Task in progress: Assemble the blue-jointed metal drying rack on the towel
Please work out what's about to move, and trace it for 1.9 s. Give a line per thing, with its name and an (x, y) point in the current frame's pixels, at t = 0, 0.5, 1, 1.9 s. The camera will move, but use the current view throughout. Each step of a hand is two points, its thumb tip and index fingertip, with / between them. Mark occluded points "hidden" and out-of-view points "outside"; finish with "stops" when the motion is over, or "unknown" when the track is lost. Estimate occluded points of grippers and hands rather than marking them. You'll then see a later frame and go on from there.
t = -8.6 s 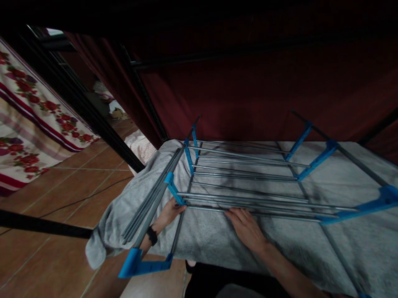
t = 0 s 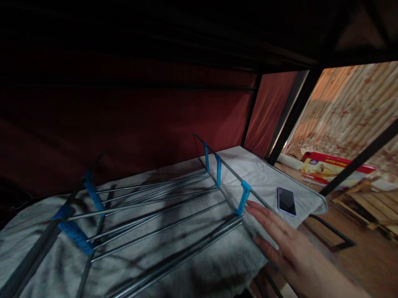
metal drying rack with blue joints: (165, 222) (165, 222) (166, 207) (163, 208)
thin metal rod: hidden (154, 183) (152, 185) (146, 176)
right hand: (257, 241)/(245, 209) (216, 151)/(216, 150) (203, 145)/(203, 146) (208, 147)/(209, 148)

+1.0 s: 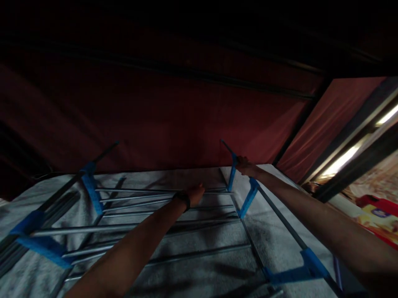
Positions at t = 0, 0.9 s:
thin metal rod: (163, 191) (158, 180)
left hand: (200, 195)/(203, 197) (203, 178)/(208, 176)
right hand: (234, 157)/(233, 158) (239, 161)/(241, 162)

